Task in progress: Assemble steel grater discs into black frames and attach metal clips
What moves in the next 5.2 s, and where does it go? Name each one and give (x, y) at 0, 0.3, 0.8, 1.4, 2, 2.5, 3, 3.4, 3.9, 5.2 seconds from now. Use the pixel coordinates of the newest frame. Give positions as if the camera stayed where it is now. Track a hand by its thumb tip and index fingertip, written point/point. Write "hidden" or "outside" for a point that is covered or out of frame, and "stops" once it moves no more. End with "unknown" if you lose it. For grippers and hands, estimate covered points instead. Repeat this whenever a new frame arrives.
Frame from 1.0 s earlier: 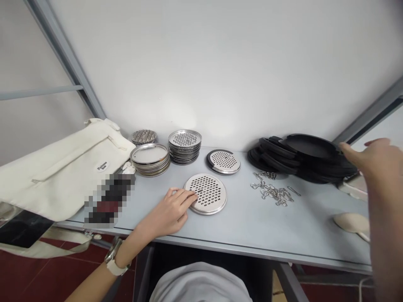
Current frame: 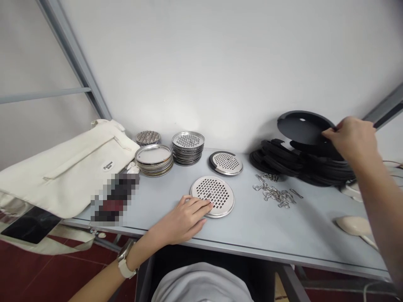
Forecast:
perforated steel grater disc: (212, 196) (212, 196) (227, 197) (227, 197) (227, 197) (227, 197) (213, 193) (222, 190) (204, 196) (197, 196)
round black frame with white dot: (274, 145) (260, 144) (204, 206) (200, 205) (199, 203) (186, 193) (171, 187) (185, 195) (179, 193) (181, 204)
round black frame: (318, 151) (318, 151) (318, 151) (330, 187) (317, 155) (323, 152) stops
left hand: (205, 220)/(215, 208) (205, 219)/(213, 201) (191, 192)/(190, 185) (187, 190)/(187, 184) (186, 189)/(186, 182) (171, 182)/(172, 177) (160, 180)/(157, 171) (173, 190)/(171, 186) (175, 193)/(176, 190) (176, 190)/(176, 202)

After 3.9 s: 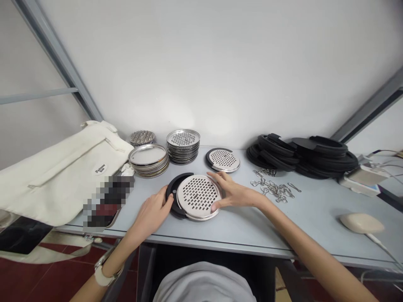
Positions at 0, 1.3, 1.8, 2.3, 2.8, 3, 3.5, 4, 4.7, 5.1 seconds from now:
perforated steel grater disc: (199, 196) (193, 196) (212, 170) (215, 216) (218, 219) stops
round black frame with white dot: (176, 193) (177, 205) (200, 183) (201, 197) stops
small metal clip: hidden hidden hidden hidden hidden hidden hidden hidden (213, 168) (212, 176)
left hand: (171, 194)/(172, 190) (172, 191)/(173, 203) (170, 189)/(176, 188) (185, 202)/(181, 196) (184, 204)/(181, 197) (183, 196)/(180, 194) (209, 176)/(213, 182) (208, 172)/(211, 178) (211, 176)/(214, 170) (212, 174)/(209, 172)
right hand: (214, 211)/(206, 176) (208, 221)/(198, 186) (219, 172)/(214, 187) (217, 178)/(218, 186) (268, 166)/(270, 173) (273, 173)/(270, 175) (265, 172)/(264, 175) unknown

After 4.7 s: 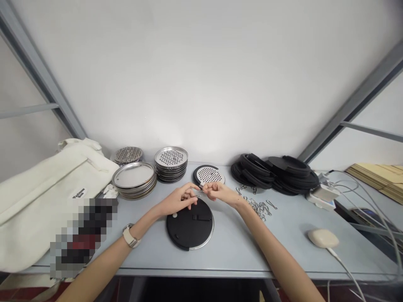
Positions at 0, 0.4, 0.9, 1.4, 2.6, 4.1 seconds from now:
round black frame with white dot: (190, 223) (190, 223) (190, 223) (191, 229) (186, 234) (185, 235)
small metal clip: (200, 190) (199, 199) (199, 195) (211, 206) (208, 214) (209, 213)
left hand: (198, 200)/(201, 192) (199, 197)/(197, 194) (199, 197)/(198, 192) (207, 222)/(206, 218) (205, 220)/(208, 216) (206, 221)/(213, 215)
right hand: (206, 194)/(207, 196) (204, 204)/(206, 202) (200, 200)/(201, 201) (212, 207)/(215, 211) (211, 218)/(212, 226) (211, 222)/(211, 227)

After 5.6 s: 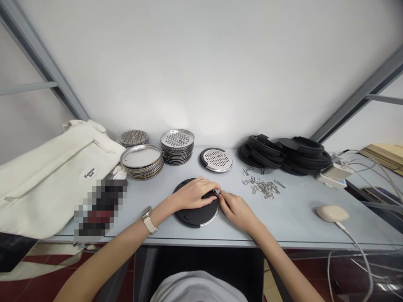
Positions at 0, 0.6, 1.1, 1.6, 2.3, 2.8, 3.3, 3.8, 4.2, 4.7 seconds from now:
left hand: (215, 198)/(222, 192) (216, 198)/(221, 193) (215, 197)/(219, 191) (215, 197)/(218, 193) (216, 198)/(219, 194) (216, 198)/(220, 192) (216, 198)/(224, 194) (216, 199)/(224, 195) (216, 199)/(224, 197) (215, 199)/(221, 200)

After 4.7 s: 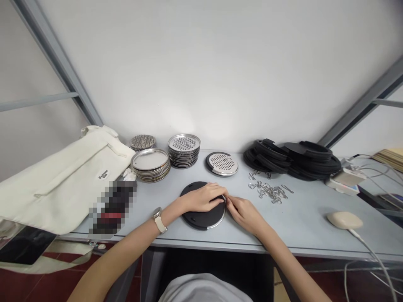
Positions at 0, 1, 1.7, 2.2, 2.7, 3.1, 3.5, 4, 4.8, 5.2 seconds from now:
left hand: (223, 201)/(228, 202) (221, 197)/(228, 195) (221, 196)/(226, 197) (221, 197)/(224, 200) (221, 196)/(225, 197) (221, 192)/(220, 194) (222, 192)/(221, 195) (222, 192)/(221, 196) (222, 196)/(224, 195) (222, 196)/(225, 195)
right hand: (226, 199)/(226, 209) (225, 201)/(225, 206) (226, 198)/(229, 210) (225, 198)/(224, 208) (224, 200)/(228, 209) (225, 203)/(231, 209) (225, 199)/(230, 207) (226, 198)/(227, 203) (226, 197)/(225, 201) (225, 194)/(222, 195)

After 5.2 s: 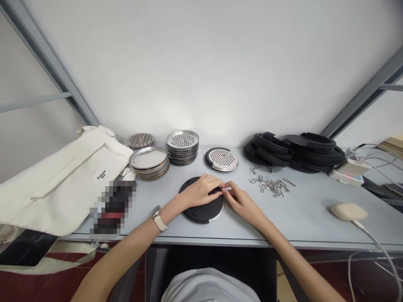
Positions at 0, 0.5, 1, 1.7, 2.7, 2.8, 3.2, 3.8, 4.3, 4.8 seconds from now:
right hand: (225, 190)/(222, 192) (226, 193)/(229, 199) (227, 196)/(230, 199) (229, 197)/(229, 200) (225, 195)/(228, 200) (225, 195)/(228, 200) (226, 193)/(226, 196) stops

